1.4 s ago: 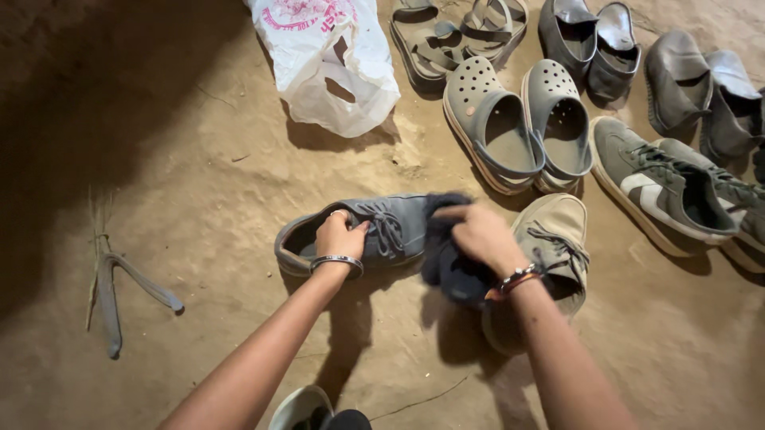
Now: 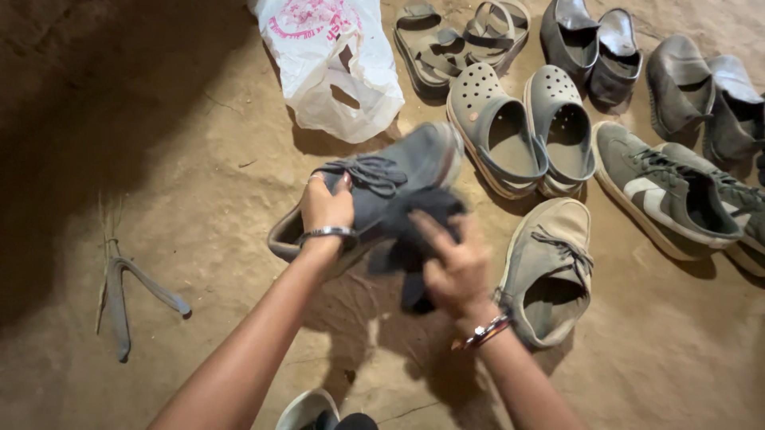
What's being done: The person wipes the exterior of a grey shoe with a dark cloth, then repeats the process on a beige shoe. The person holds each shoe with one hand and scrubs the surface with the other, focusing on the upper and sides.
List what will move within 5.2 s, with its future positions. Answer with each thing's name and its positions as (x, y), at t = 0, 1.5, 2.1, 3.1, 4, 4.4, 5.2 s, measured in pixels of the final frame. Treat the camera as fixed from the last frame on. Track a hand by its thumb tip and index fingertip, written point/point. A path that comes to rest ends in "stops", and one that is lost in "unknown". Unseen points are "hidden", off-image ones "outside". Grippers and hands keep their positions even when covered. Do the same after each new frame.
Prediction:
dark grey lace-up shoe: (368, 191) (377, 248) (340, 249) (269, 220) stops
dusty beige-grey lace-up shoe: (547, 270) (547, 270) (547, 270) (547, 270) (578, 273) (576, 278) (545, 247)
dark cloth: (416, 241) (408, 174) (459, 164) (503, 209) (684, 204) (677, 182) (720, 225)
left hand: (346, 175)/(324, 176) (367, 246)/(387, 237) (331, 234)/(345, 218) (373, 204)/(390, 148) (585, 298)/(597, 240) (654, 204)/(641, 187) (491, 278)/(481, 253)
right hand: (440, 258)/(419, 217) (438, 152)/(402, 132) (471, 163)/(455, 130) (517, 196)/(495, 167) (733, 205)/(743, 178) (654, 231)/(706, 179) (721, 240)/outside

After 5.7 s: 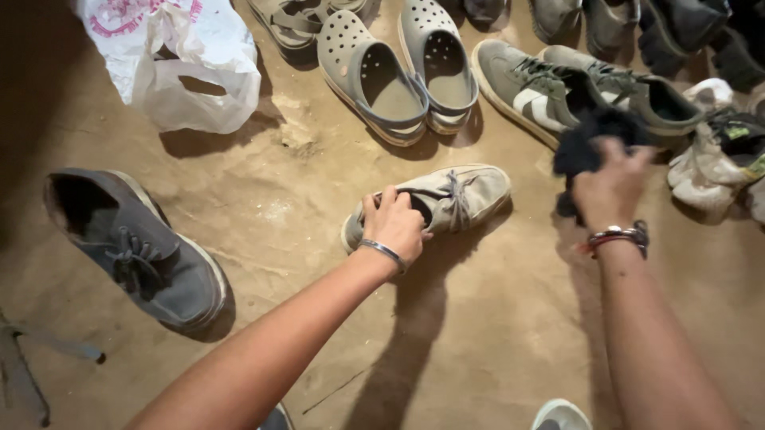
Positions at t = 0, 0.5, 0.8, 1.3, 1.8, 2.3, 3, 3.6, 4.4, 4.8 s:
dark cloth: (592, 153) (589, 108) (495, 178) (522, 161) (542, 189) (558, 149) (481, 196) (554, 162) (485, 202) (521, 70)
left hand: (428, 241)/(413, 233) (430, 238)/(412, 231) (430, 244)/(408, 227) (430, 243)/(398, 210) (436, 244)/(409, 192) (456, 221)/(459, 186) (424, 191)/(405, 180) (411, 196)/(390, 187) (386, 121)/(386, 145) (395, 135)/(402, 169)
right hand: (597, 175)/(596, 144) (589, 146)/(596, 105) (507, 198)/(496, 171) (531, 161)/(519, 150) (559, 198)/(548, 176) (582, 156)/(594, 114) (507, 212)/(489, 184) (577, 172)/(569, 147) (509, 207)/(490, 198) (509, 189)/(480, 176)

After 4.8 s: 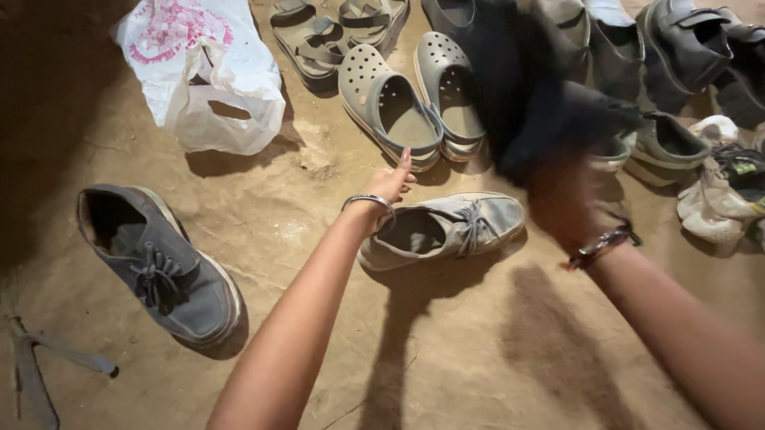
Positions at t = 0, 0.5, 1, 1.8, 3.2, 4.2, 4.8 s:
dark cloth: (532, 96) (577, 74) (624, 62) (498, 229) (510, 197) (549, 226) (535, 235)
left hand: (408, 152)/(412, 184) (428, 157)/(426, 190) (457, 192)/(425, 209) (455, 249)/(472, 238) (482, 231)/(468, 231) (462, 217)/(435, 230) (459, 216)/(436, 229)
right hand: (517, 208)/(489, 195) (536, 174)/(530, 163) (574, 160)/(550, 143) (541, 205)/(530, 194) (537, 219)/(524, 200) (578, 226)/(574, 227) (563, 240)/(557, 237)

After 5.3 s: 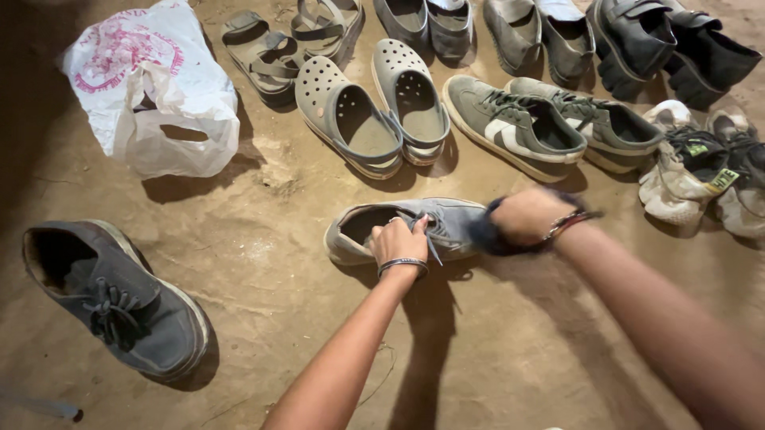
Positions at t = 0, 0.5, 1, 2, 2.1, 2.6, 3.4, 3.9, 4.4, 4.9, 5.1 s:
dark cloth: (500, 227) (469, 204) (455, 198) (487, 188) (445, 195) (506, 199) (502, 232) (512, 218) (477, 219) (447, 229) (515, 193)
left hand: (427, 219)/(405, 234) (425, 220)/(404, 233) (421, 220)/(400, 232) (428, 219)/(407, 232) (428, 220)/(407, 232) (428, 219)/(407, 232) (437, 229)/(421, 201) (426, 263)/(421, 251) (409, 254)/(415, 243) (400, 240)/(407, 225) (408, 241)/(399, 219)
right hand: (511, 229)/(515, 228) (466, 228)/(459, 218) (456, 228)/(441, 212) (487, 205)/(481, 187) (460, 216)/(451, 202) (512, 224)/(501, 207) (512, 254)/(502, 245) (514, 246)/(512, 241) (476, 239)/(466, 233) (453, 260)/(445, 247) (521, 209)/(514, 192)

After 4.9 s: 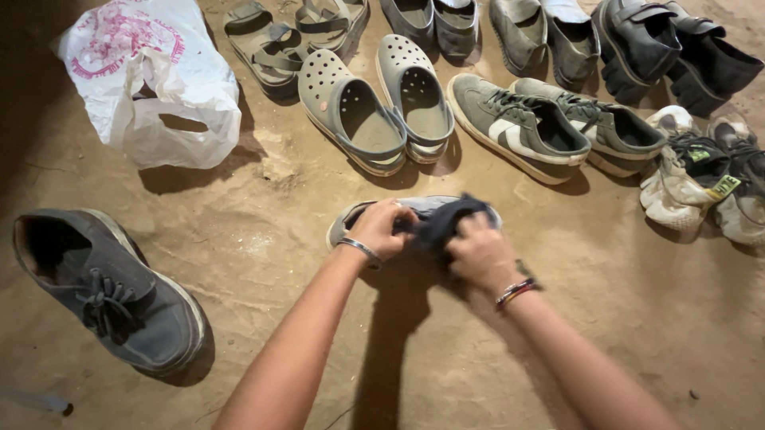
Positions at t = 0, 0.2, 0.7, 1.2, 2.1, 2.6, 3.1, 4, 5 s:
dusty beige-grey lace-up shoe: (415, 227) (414, 225) (415, 225) (421, 225) (416, 225) (416, 229) (419, 238) (420, 239) (402, 242)
dark cloth: (452, 227) (522, 192) (452, 216) (417, 217) (489, 221) (461, 198) (447, 201) (407, 190) (380, 206)
left hand: (405, 236)/(412, 221) (412, 238)/(404, 215) (403, 228)/(401, 213) (398, 194)/(394, 185) (376, 220)/(375, 211) (421, 231)/(420, 213) (430, 268)/(433, 257) (432, 279)/(434, 264) (405, 241)/(397, 239)
right hand: (457, 258)/(449, 244) (528, 209)/(521, 191) (465, 236)/(457, 223) (442, 256)/(412, 236) (512, 227)/(497, 204) (465, 217)/(471, 187) (442, 211)/(438, 187) (408, 228)/(411, 191) (414, 240)/(391, 211)

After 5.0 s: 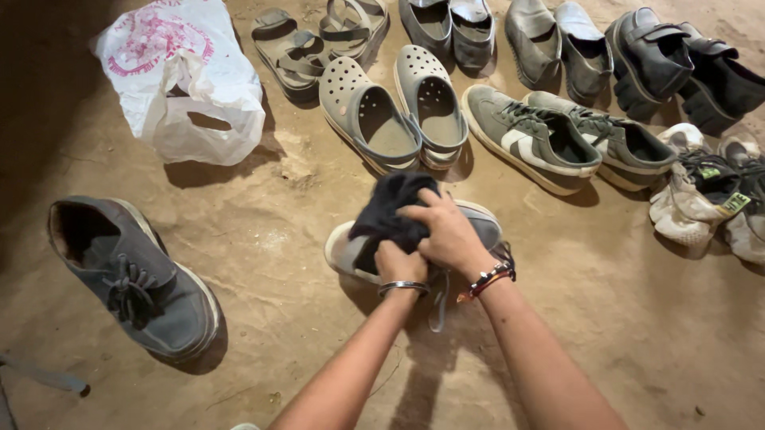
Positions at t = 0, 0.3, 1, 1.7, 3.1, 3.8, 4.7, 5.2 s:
dark cloth: (394, 209) (483, 214) (513, 226) (513, 238) (478, 220) (456, 187) (412, 164) (384, 192)
left hand: (416, 244)/(409, 242) (414, 238)/(399, 256) (411, 245)/(395, 265) (409, 238)/(394, 258) (419, 243)/(390, 258) (425, 246)/(400, 261) (424, 257)/(397, 270) (412, 259)/(400, 259)
right hand: (426, 242)/(405, 214) (505, 226)/(492, 201) (538, 240)/(516, 220) (540, 255)/(518, 233) (488, 241)/(478, 219) (452, 195)/(441, 175) (429, 188)/(415, 165) (363, 212)/(359, 207)

